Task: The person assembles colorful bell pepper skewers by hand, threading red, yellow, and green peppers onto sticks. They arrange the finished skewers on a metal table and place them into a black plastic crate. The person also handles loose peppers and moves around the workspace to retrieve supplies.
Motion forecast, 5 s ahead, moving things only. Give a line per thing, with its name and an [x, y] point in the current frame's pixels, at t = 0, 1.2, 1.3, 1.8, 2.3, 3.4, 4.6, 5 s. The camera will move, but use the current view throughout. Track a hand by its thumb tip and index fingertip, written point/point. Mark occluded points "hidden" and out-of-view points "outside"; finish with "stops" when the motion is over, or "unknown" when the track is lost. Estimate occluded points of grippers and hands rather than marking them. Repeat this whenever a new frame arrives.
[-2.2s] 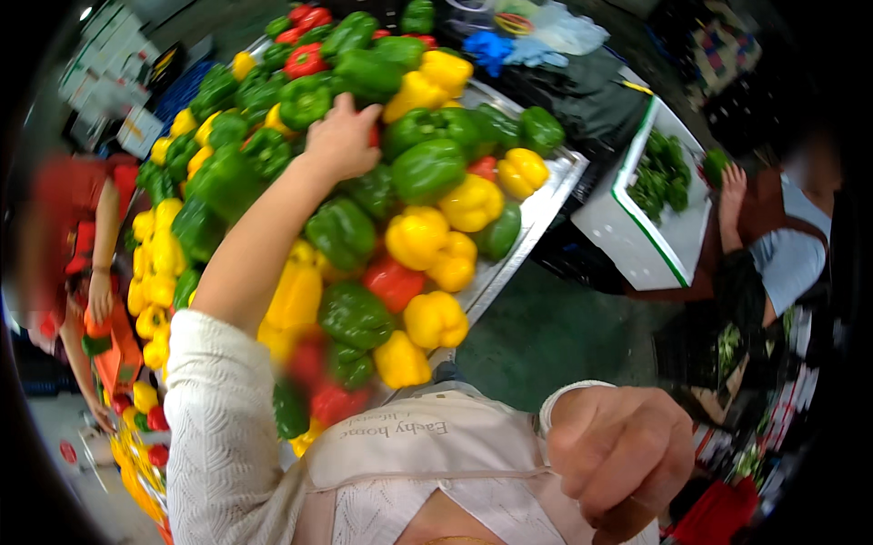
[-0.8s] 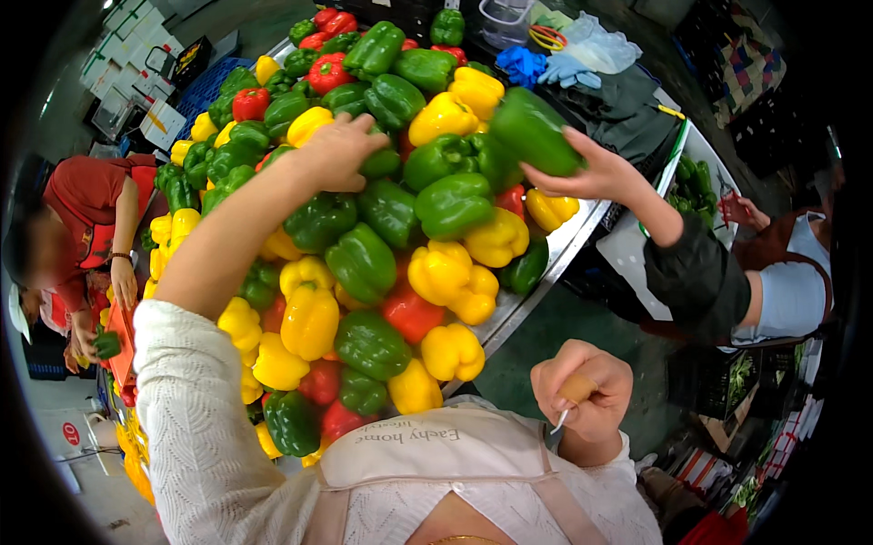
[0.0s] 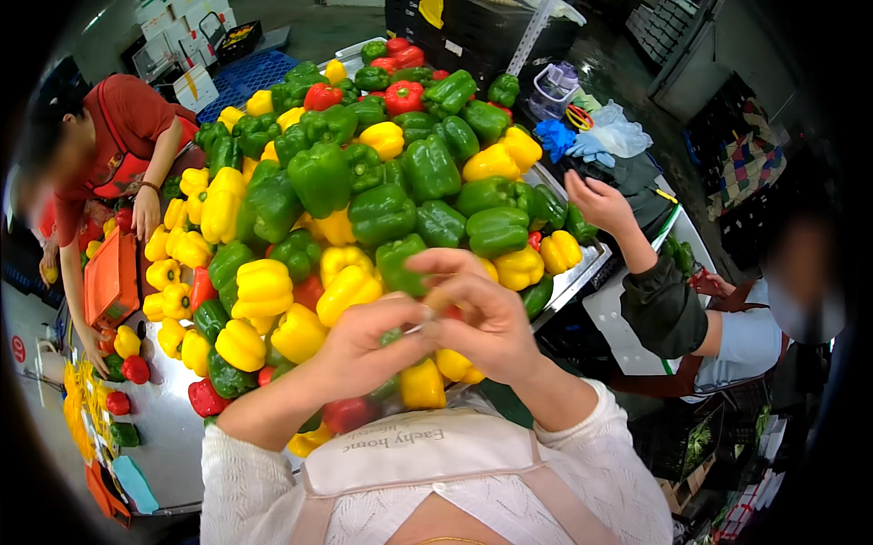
white dental floss pick: [416, 327] [332, 334] [331, 331] [334, 328] [319, 349] [333, 337] [351, 338] [350, 334]
red bell pepper: [499, 109] [492, 107] [492, 106] [401, 52] [280, 109] [293, 99] [241, 151] [241, 151]
green bell pepper: hidden hidden hidden hidden hidden hidden [380, 50] [421, 57]
left hand: [429, 348]/[439, 331] [347, 328]/[349, 329] [347, 325]/[349, 326] [348, 320]/[351, 320] [333, 341]/[335, 343] [342, 331]/[344, 330] [367, 331]/[368, 328] [365, 326]/[366, 324]
right hand: [429, 331]/[428, 316] [490, 118]/[505, 111] [492, 117]/[507, 108] [412, 61]/[404, 35] [395, 71]/[396, 63] [307, 105]/[311, 71] [389, 43]/[394, 32] [477, 123]/[466, 110]

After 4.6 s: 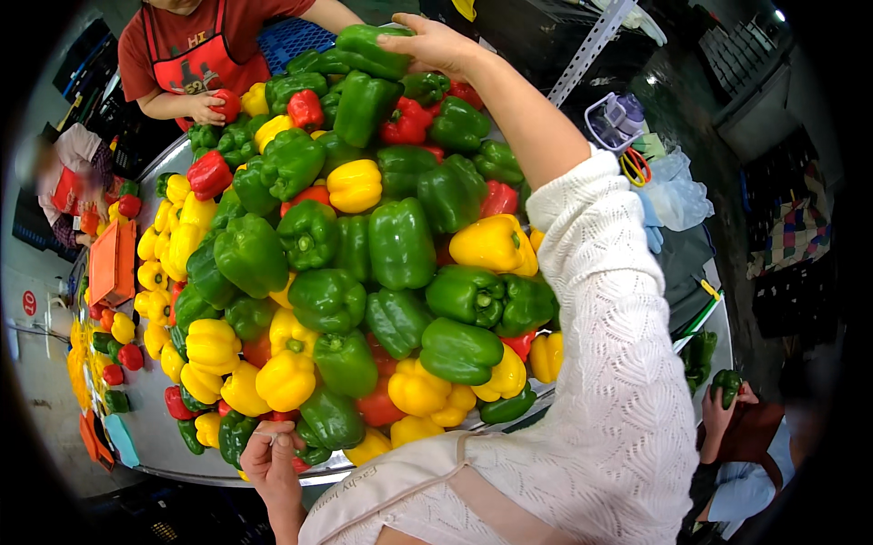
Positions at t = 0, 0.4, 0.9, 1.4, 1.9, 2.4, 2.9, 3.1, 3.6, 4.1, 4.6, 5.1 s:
white dental floss pick: [270, 436] [271, 431] [286, 434] [294, 430] [291, 440] [286, 457] [290, 468] [291, 475] [308, 471] [314, 457] [304, 450] [300, 457]
long red bell pepper: [499, 199] [499, 199] [499, 199] [481, 131] [166, 276] stops
red bell pepper: [520, 345] [520, 345] [520, 345] [520, 345] [520, 345] [520, 345] [520, 345] [520, 345] [522, 341] [529, 356] [385, 215] [150, 204]
green bell pepper: [372, 50] [431, 61] hidden hidden hidden hidden hidden hidden hidden hidden hidden hidden
left hand: [287, 433]/[291, 427] [286, 426]/[290, 421] [296, 430]/[302, 426] [305, 432]/[307, 431] [302, 443]/[307, 438] [302, 452]/[305, 446] [309, 465]/[312, 459] [310, 470]/[315, 466] [322, 475]/[327, 468] [328, 460]/[334, 452] [318, 452]/[322, 443] [311, 458]/[314, 448]
right hand: [378, 44]/[396, 24] [495, 159]/[484, 137] [507, 211]/[478, 169] [495, 148]/[486, 102] [428, 140]/[419, 102] [559, 221]/[555, 212] [538, 356]/[534, 338] [529, 356]/[526, 330] [526, 345]/[530, 323] [532, 359]/[548, 328] [404, 204]/[421, 151] [309, 311]/[283, 279]

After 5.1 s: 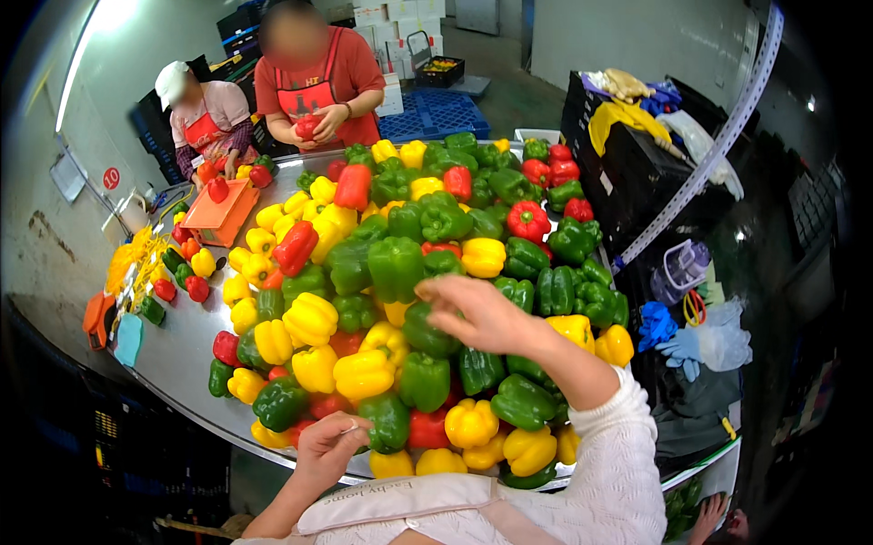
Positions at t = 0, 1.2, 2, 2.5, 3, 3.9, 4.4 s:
white dental floss pick: [351, 429] [309, 480] outside outside outside hidden hidden
left hand: [361, 434]/[368, 427] [305, 487]/[318, 488] [407, 540]/[420, 532] outside [382, 539]/[381, 525] outside unknown
right hand: [436, 319]/[426, 290] [369, 532]/[379, 526] outside outside outside unknown

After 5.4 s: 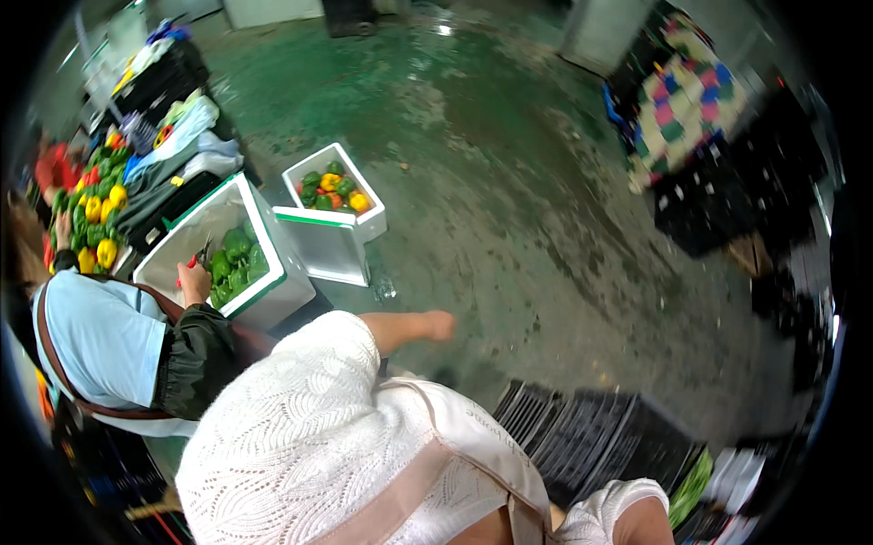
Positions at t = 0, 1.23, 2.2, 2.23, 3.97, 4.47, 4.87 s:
left hand: [448, 342]/[442, 336] [387, 108]/[387, 116] [326, 132]/[326, 136] [317, 122]/[315, 127] [264, 53]/[261, 57] [244, 52]/[244, 53] [234, 24]/[233, 26]

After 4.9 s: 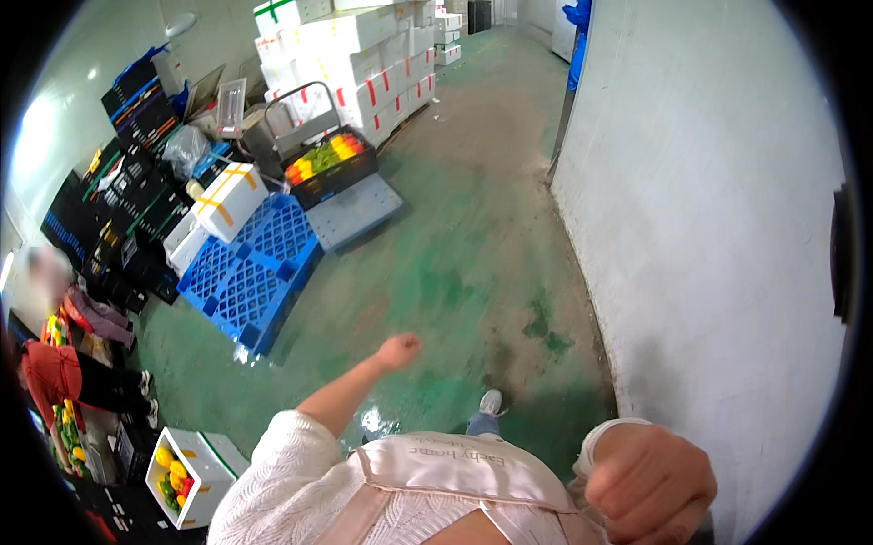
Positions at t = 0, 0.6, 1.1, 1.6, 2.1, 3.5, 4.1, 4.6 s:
white dental floss pick: hidden [584, 87] [536, 39] [519, 14] [502, 4] outside hidden hidden
left hand: [418, 350]/[417, 347] [390, 361]/[389, 366] [456, 164]/[455, 169] [434, 187]/[434, 191] [441, 90]/[440, 94] [442, 29]/[439, 31] outside outside
right hand: outside [565, 86]/[569, 93] [527, 42]/[530, 41] [516, 14]/[514, 16] [500, 5]/[498, 5] outside outside outside

